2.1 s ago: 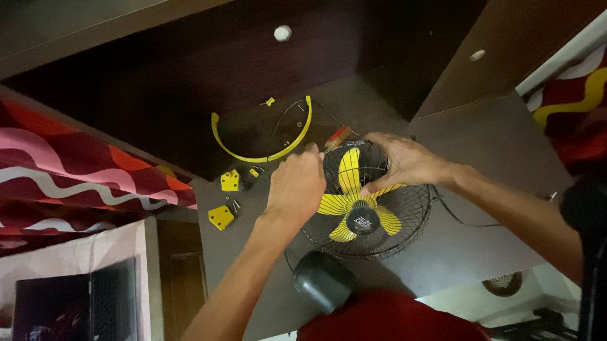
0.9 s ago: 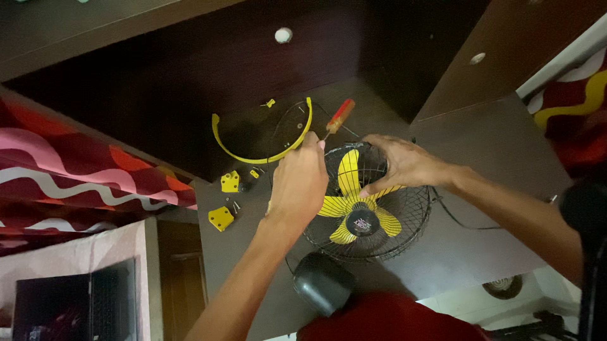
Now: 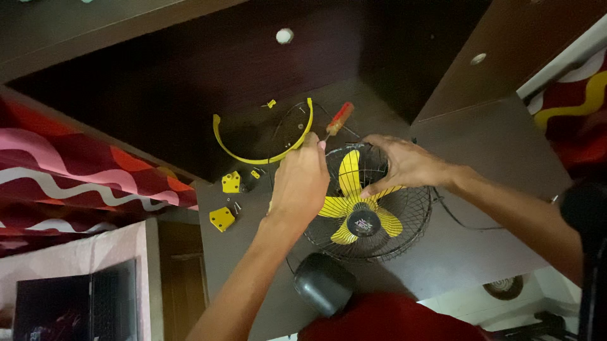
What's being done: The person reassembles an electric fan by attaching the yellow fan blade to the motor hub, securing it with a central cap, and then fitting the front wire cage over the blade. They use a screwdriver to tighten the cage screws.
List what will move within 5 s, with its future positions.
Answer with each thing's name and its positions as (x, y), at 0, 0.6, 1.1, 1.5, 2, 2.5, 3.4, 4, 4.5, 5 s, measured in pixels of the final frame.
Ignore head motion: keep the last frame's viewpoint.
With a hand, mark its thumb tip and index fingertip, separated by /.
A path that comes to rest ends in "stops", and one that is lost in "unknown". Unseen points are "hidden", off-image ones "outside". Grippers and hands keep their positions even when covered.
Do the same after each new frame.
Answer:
large red-handled screwdriver: (330, 133) (331, 130) (333, 135) (329, 132) (334, 134) (335, 137) (333, 141) (333, 145) (334, 145) (333, 138)

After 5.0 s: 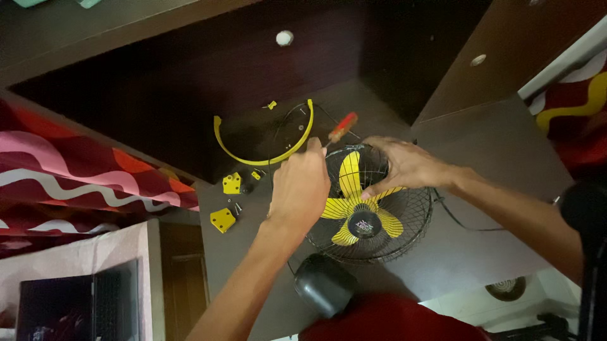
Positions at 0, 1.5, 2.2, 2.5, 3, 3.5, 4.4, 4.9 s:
large red-handled screwdriver: (333, 139) (332, 144) (334, 148) (330, 126) (331, 123) (331, 143) (333, 128) (332, 134)
left hand: (322, 156)/(316, 159) (322, 155)/(315, 156) (323, 159)/(316, 161) (320, 146)/(314, 152) (321, 142)/(314, 150) (322, 154)/(314, 154) stops

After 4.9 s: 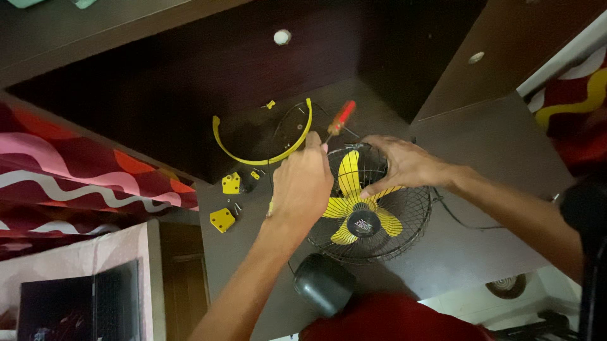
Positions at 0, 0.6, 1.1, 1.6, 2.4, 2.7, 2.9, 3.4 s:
right hand: (367, 201)/(365, 147) (366, 200)/(367, 146) (366, 200)/(367, 145) (368, 199)/(368, 144) (369, 200)/(358, 141) (366, 199)/(355, 139) (367, 201)/(356, 138) (379, 201)/(368, 143)

